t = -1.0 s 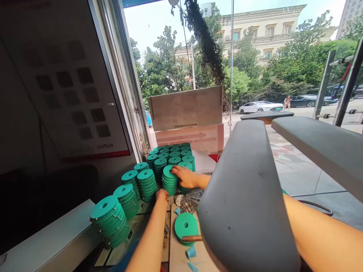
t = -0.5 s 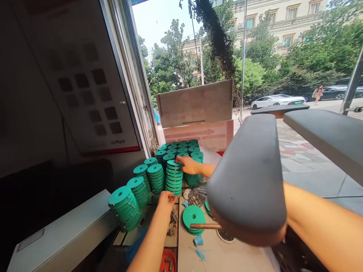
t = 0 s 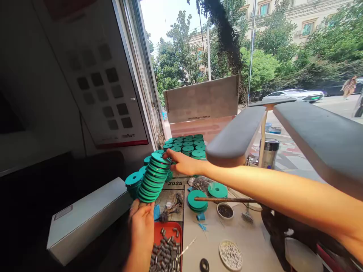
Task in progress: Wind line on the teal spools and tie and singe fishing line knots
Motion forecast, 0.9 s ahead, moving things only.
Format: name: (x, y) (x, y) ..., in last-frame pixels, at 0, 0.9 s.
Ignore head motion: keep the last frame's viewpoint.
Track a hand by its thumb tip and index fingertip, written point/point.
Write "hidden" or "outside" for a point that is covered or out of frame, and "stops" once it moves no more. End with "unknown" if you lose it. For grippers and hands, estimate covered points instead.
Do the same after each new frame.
stack of teal spools with purple line: (154, 178) (169, 202)
left hand: (151, 204)/(146, 200) (156, 225)/(143, 197)
right hand: (164, 155)/(162, 151) (192, 233)/(196, 194)

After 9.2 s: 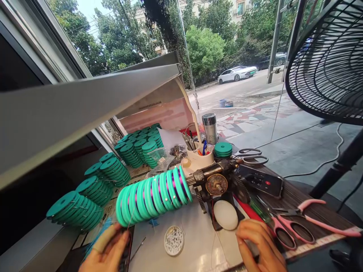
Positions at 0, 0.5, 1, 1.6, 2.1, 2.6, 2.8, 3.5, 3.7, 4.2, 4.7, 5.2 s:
right hand: (244, 237)/(238, 238) (242, 234)/(236, 237) (243, 234)/(237, 238) (264, 194)/(250, 182) (274, 203)/(262, 195) (246, 177)/(240, 179) (255, 195)/(250, 195) (189, 210)/(173, 172) (186, 205)/(172, 175) (187, 201)/(176, 175) (187, 203)/(178, 175) (179, 217)/(166, 174)

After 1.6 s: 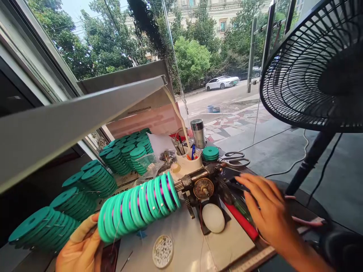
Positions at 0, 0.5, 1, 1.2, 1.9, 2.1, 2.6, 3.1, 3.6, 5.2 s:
left hand: (112, 221)/(98, 217) (112, 224)/(100, 219) (106, 227)/(103, 219) (105, 226)/(108, 218) (170, 213)/(162, 177) (167, 214)/(163, 179) (174, 212)/(168, 164) (176, 212)/(171, 165) (90, 223)/(99, 209) (104, 212)/(118, 210)
right hand: (248, 196)/(235, 186) (257, 204)/(247, 197) (232, 181)/(228, 183) (241, 198)/(236, 198) (179, 218)/(162, 179) (176, 213)/(161, 182) (177, 209)/(166, 183) (177, 211)/(167, 183) (168, 227)/(155, 182) (155, 219)/(162, 190)

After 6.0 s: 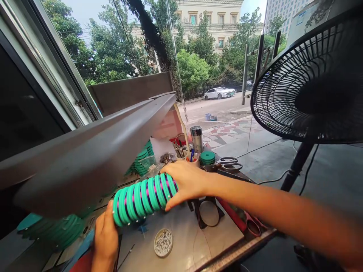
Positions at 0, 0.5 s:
left hand: (117, 200)/(120, 216) (118, 200)/(124, 206)
right hand: (166, 213)/(161, 179) (161, 202)/(166, 183)

